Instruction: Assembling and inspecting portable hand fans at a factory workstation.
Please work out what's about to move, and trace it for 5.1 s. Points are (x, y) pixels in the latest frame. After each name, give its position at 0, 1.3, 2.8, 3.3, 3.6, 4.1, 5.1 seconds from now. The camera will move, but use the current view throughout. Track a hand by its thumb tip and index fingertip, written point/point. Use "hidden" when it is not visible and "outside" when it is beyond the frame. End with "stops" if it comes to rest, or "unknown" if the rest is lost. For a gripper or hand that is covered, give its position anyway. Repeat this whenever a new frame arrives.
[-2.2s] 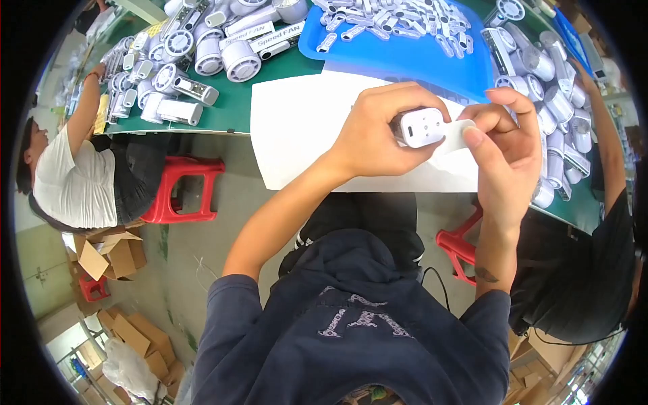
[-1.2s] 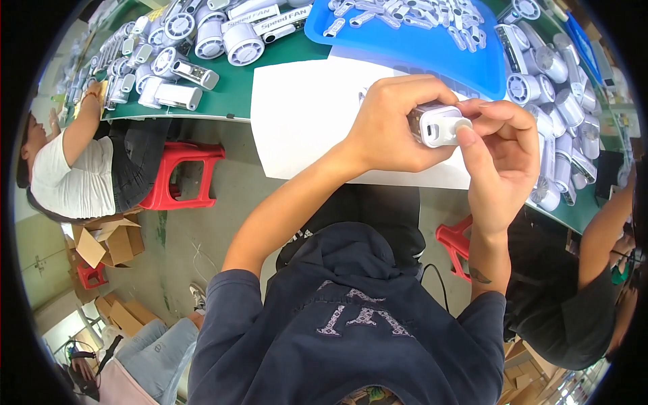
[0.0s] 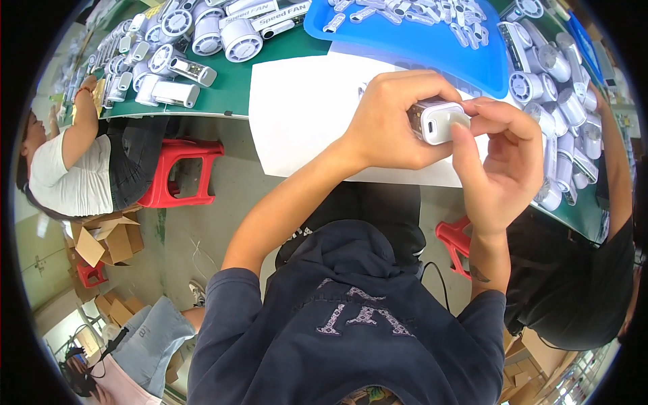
lavender handheld fan: (435, 122) (431, 103) (422, 103) (403, 84) (411, 95) (414, 101) (421, 107)
small grey end sticker: (450, 124) (446, 104) (436, 107) (415, 87) (425, 98) (429, 107) (435, 112)
left hand: (450, 135)/(455, 108) (447, 102)/(448, 84) (439, 99)/(435, 82) (420, 85)/(418, 68) (427, 93)/(427, 77) (430, 97)/(432, 84) (427, 112)/(440, 96)
right hand: (454, 133)/(481, 104) (464, 115)/(467, 103) (453, 103)/(456, 94) (473, 132)/(480, 116) (443, 105)/(447, 79) (442, 102)/(448, 90) (446, 116)/(453, 101)

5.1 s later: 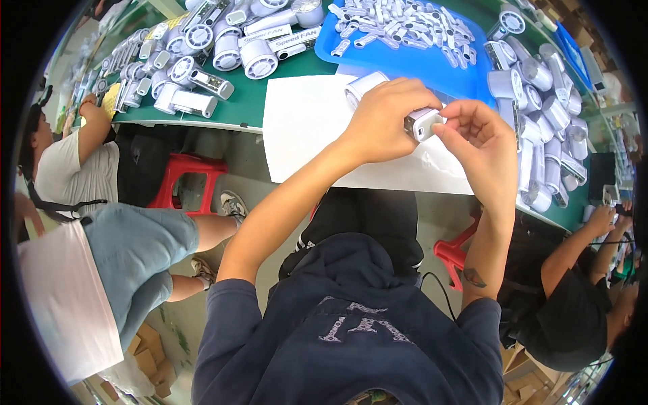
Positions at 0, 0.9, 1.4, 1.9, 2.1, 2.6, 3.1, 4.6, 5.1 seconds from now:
lavender handheld fan: (417, 122) (418, 116) (431, 144) (434, 145) (433, 143) (434, 142) (436, 142) hidden (437, 140)
small grey end sticker: (429, 125) (500, 149) (446, 145) (447, 146) (447, 145) (446, 144) (448, 143) (446, 142) (453, 142)
left hand: (422, 126)/(433, 111) (419, 126)/(437, 113) (435, 154)/(449, 135) (438, 154)/(449, 133) stops
right hand: (438, 126)/(444, 114) (492, 159)/(511, 136) (451, 145)/(473, 93) (449, 146)/(472, 94) unknown

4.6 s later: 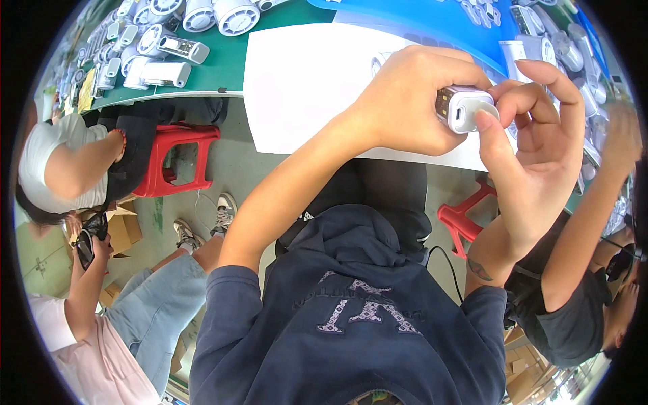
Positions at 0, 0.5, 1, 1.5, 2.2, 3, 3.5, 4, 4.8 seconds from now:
lavender handheld fan: hidden (461, 108) (459, 106) (460, 107) (460, 107) (449, 96) (440, 79) hidden outside
small grey end sticker: (478, 114) (487, 116) (487, 114) (483, 112) (481, 111) (460, 98) (454, 80) hidden hidden
lavender handheld fan: hidden hidden hidden hidden hidden hidden hidden (528, 87) (514, 85)
right hand: (485, 116)/(518, 64) (489, 119)/(523, 63) (489, 114)/(523, 60) (489, 115)/(522, 59) (486, 116)/(521, 62) (483, 81)/(480, 52) (472, 92)/(476, 46) (523, 115)/(527, 86) (509, 83)/(523, 49)

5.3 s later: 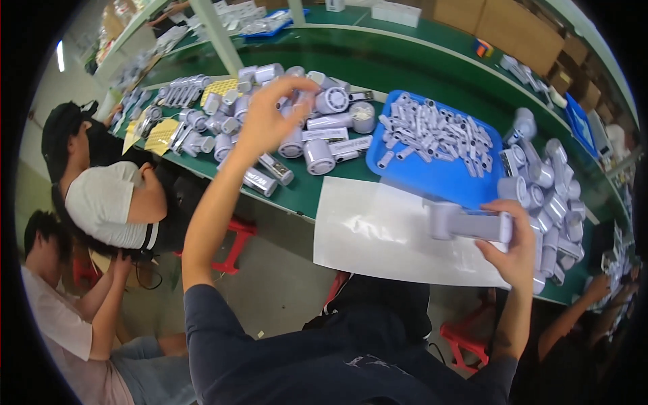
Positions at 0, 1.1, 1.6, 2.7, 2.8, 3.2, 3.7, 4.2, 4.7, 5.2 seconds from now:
lavender handheld fan: (468, 224) (429, 222) (434, 226) (432, 240) (432, 237) (429, 229) (419, 212) (354, 225) (346, 228) (355, 216)
left hand: (313, 105)/(314, 87) (418, 234)/(428, 213) (424, 234)/(433, 217) (429, 245)/(435, 220) (428, 243)/(434, 218) (428, 239)/(430, 217) (414, 232)/(410, 206) (333, 232)/(354, 211) (331, 232)/(336, 201) (341, 217)/(343, 184)
right hand: (478, 244)/(491, 207) (440, 222)/(441, 208) (446, 234)/(446, 221) (434, 250)/(439, 222) (434, 247)/(440, 221) (434, 240)/(440, 218) (448, 202)/(443, 191) (424, 202)/(422, 195) (420, 206)/(419, 200) (422, 209)/(420, 202)

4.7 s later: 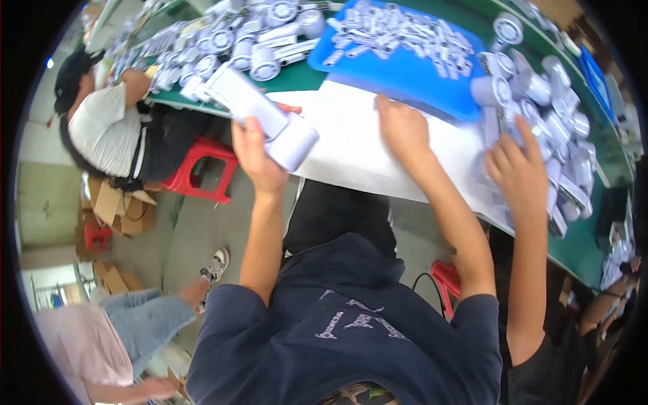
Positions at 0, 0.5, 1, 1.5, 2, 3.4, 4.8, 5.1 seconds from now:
lavender handheld fan: (263, 117) (279, 107) (262, 101) (276, 96) (325, 100) (390, 131) (387, 129) (317, 67)
small grey end sticker: hidden hidden hidden hidden (405, 95) (386, 124) (391, 130) (322, 62)
left hand: (241, 119)/(258, 93) (256, 106)/(271, 80) (239, 100)/(267, 71) (268, 92)/(281, 65) (353, 113)/(354, 91) (397, 146)/(402, 123) (394, 142)/(395, 123) (323, 85)/(329, 60)
right hand: (381, 110)/(381, 104) (385, 114)/(383, 106) (375, 123)/(376, 105) (371, 118)/(374, 109) (410, 106)/(421, 94) (386, 133)/(411, 93) (398, 123)/(408, 90) (427, 147)/(428, 125)

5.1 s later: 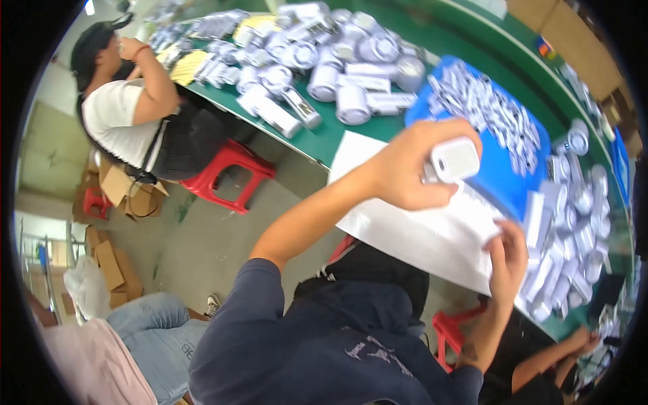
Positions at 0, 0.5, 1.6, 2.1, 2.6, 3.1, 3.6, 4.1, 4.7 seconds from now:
lavender handheld fan: (451, 162) (283, 7) hidden hidden hidden hidden hidden hidden hidden
lavender handheld fan: (531, 225) (531, 225) (470, 215) (455, 215) (463, 217) (468, 221) (468, 217) (469, 219) (479, 212)
small lavender button panel: hidden hidden hidden hidden (495, 164) (499, 157) (479, 223) (478, 224) (485, 217)
left hand: (451, 185)/(467, 162) (286, 11)/outside (452, 241)/(480, 219) (445, 210)/(447, 190) (450, 224)/(462, 204) (454, 224)/(467, 206) (459, 225)/(471, 206) (460, 224)/(474, 209) (473, 216)/(484, 201)
right hand: (492, 241)/(498, 221) (526, 283)/(533, 270) (516, 214)/(489, 220) (505, 167)/(510, 157) (502, 173)/(500, 159) (502, 167)/(501, 153) (484, 230)/(484, 217) (482, 235)/(483, 218) (491, 226)/(491, 211)

